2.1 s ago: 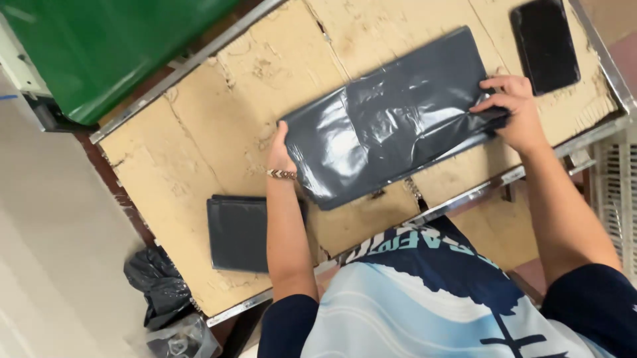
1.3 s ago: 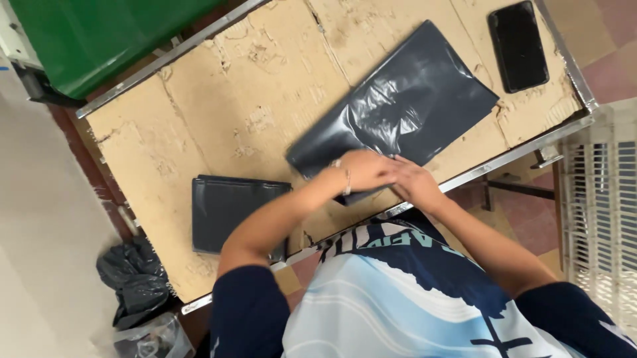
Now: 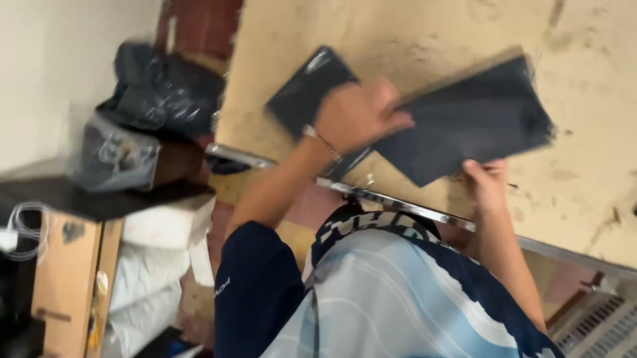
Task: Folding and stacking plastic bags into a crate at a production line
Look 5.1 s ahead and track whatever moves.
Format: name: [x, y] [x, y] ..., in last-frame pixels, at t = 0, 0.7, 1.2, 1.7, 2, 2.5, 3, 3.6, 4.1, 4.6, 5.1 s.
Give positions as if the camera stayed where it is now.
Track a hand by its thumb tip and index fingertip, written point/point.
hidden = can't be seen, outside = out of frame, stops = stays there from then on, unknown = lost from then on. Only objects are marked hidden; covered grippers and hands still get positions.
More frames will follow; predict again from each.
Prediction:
dark gray plastic bag: [463, 121] [347, 105] [337, 112] [499, 229] [623, 327] outside [633, 321] outside hidden hidden hidden
folded dark gray plastic bag: [307, 94] [320, 108] [329, 118] [479, 222] [596, 316] hidden hidden hidden hidden hidden hidden
left hand: [409, 118]/[387, 98] [309, 77]/[296, 56] [322, 77]/[308, 55] [511, 225]/[549, 226] [619, 299]/outside outside [557, 292]/[560, 292] [506, 233]/[506, 232] [402, 157]/[405, 154] [370, 84]/[370, 83] [370, 79]/[368, 78]
right hand: [465, 158]/[469, 152] [357, 152]/[372, 141] [330, 174]/[331, 139] [518, 252]/[554, 231] outside outside outside/[634, 352] outside [507, 160]/[540, 150] stops

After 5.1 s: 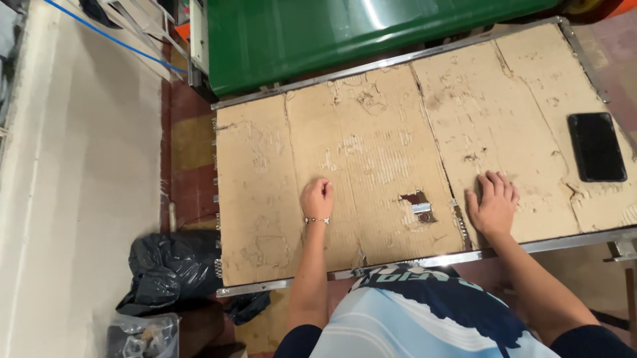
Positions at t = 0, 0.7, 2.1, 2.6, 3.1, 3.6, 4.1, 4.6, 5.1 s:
dark gray plastic bag: hidden hidden [279, 16] [286, 72] [296, 200] [319, 162] [316, 158] [312, 157] [310, 157]
left hand: [330, 183]/[328, 184] [331, 182]/[329, 183] [283, 90]/[295, 88] [282, 162]/[286, 173] [241, 315]/[243, 319] [269, 177]/[252, 173] [274, 243]/[272, 249] [337, 177]/[318, 160] [337, 173]/[323, 157]
right hand: [467, 191]/[481, 176] [468, 189]/[481, 175] [434, 38]/[423, 44] [433, 166]/[427, 176] [365, 225]/[363, 222] [375, 153]/[377, 155] [390, 184]/[398, 185] [356, 130]/[368, 114] [330, 95]/[338, 83]

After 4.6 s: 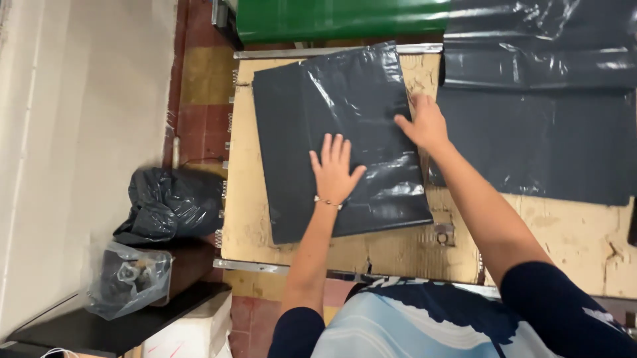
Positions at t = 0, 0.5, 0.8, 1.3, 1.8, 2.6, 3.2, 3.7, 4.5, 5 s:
dark gray plastic bag: [340, 141] [338, 139] [343, 153] [343, 185] [344, 184] [384, 195] [328, 197] stops
dark gray plastic bag: [538, 99] [538, 99] [538, 99] [538, 99] [538, 99] [538, 99] [520, 132] [511, 135] [497, 173] [454, 149]
left hand: [363, 168]/[346, 144] [363, 162]/[351, 140] [258, 133]/[296, 133] [275, 167]/[262, 157] [310, 238]/[308, 233] [338, 185]/[329, 183] [448, 179]/[458, 140] [488, 200]/[502, 199] [448, 94]/[475, 108] [418, 77]/[404, 70]
right hand: [396, 119]/[415, 102] [376, 67]/[387, 54] [408, 121]/[412, 110] [415, 200]/[410, 197] [378, 243]/[362, 211] [416, 216]/[409, 215] [475, 181]/[500, 158] [508, 215]/[515, 208] outside [567, 73]/[575, 69]

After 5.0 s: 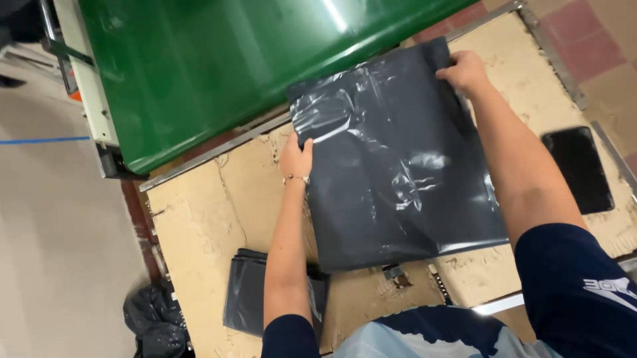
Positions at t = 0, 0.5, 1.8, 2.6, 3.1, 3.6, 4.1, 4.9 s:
dark gray plastic bag: [254, 293] [254, 293] [254, 293] [254, 293] [254, 293] [254, 293] [277, 309] [323, 339]
dark gray plastic bag: [393, 159] [399, 152] [403, 207] [465, 230] [479, 205] [481, 281] [271, 310] outside
left hand: [309, 139]/[296, 135] [370, 149]/[358, 132] [325, 200]/[306, 187] [432, 196]/[435, 212] [432, 187]/[412, 179] [408, 324]/[394, 314] [240, 290]/[225, 293] [304, 312]/[286, 307]
right hand: [439, 73]/[445, 66] [431, 74]/[459, 48] [489, 220]/[482, 216] [465, 284]/[467, 288] [508, 235]/[500, 235] [461, 252]/[470, 257] [310, 315]/[316, 310] outside/[378, 299]

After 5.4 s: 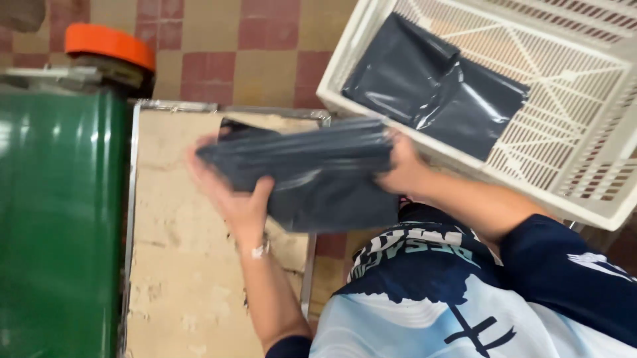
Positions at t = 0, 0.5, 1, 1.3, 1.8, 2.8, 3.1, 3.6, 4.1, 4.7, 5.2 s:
dark gray plastic bag: [309, 174] [405, 62] [405, 55] [402, 64] [406, 70] hidden hidden hidden hidden hidden hidden
left hand: [274, 177]/[202, 150] [354, 72]/[353, 61] [384, 104]/[369, 106] [402, 111]/[376, 108] [408, 104]/[392, 104] [300, 334]/[297, 333] [288, 351]/[288, 345] [234, 316]/[223, 320] [233, 317]/[229, 318] [156, 312]/[157, 312] [115, 344]/[121, 332]
right hand: [355, 162]/[360, 156] [426, 51]/[427, 58] [420, 48]/[425, 33] [378, 53]/[382, 13] [382, 50]/[386, 17] [252, 255]/[240, 244] [254, 255]/[241, 241] [257, 262]/[238, 251] [259, 259]/[241, 250] [162, 225]/[165, 220] [112, 208]/[125, 209]

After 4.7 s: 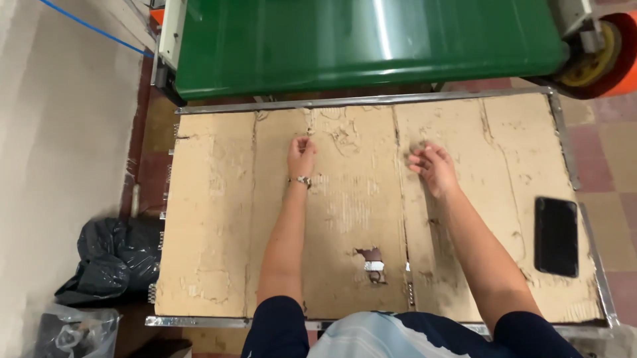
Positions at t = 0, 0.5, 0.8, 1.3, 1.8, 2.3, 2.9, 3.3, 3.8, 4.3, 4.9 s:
dark gray plastic bag: hidden [257, 32] [260, 75] [260, 195] [242, 300] [282, 196] [268, 195] [276, 189] [276, 185] [277, 232] [270, 237]
dark gray plastic bag: hidden [433, 20] [435, 59] [433, 181] stops
left hand: [312, 141]/[309, 139] [274, 104]/[282, 105] [257, 136]/[258, 149] [231, 285]/[233, 293] [171, 345]/outside [219, 262]/[201, 263] [212, 265]/[209, 267] [289, 211]/[275, 188] [289, 198]/[291, 184] [209, 196]/[218, 192] [278, 219]/[260, 199]
right hand: [427, 146]/[426, 144] [433, 86]/[420, 92] [428, 131]/[425, 135] [329, 258]/[336, 227] [341, 335]/[342, 325] [344, 197]/[348, 194] [341, 154]/[347, 154] [336, 133]/[349, 130] [316, 113]/[322, 105] [339, 248]/[339, 245] [297, 252]/[302, 227]

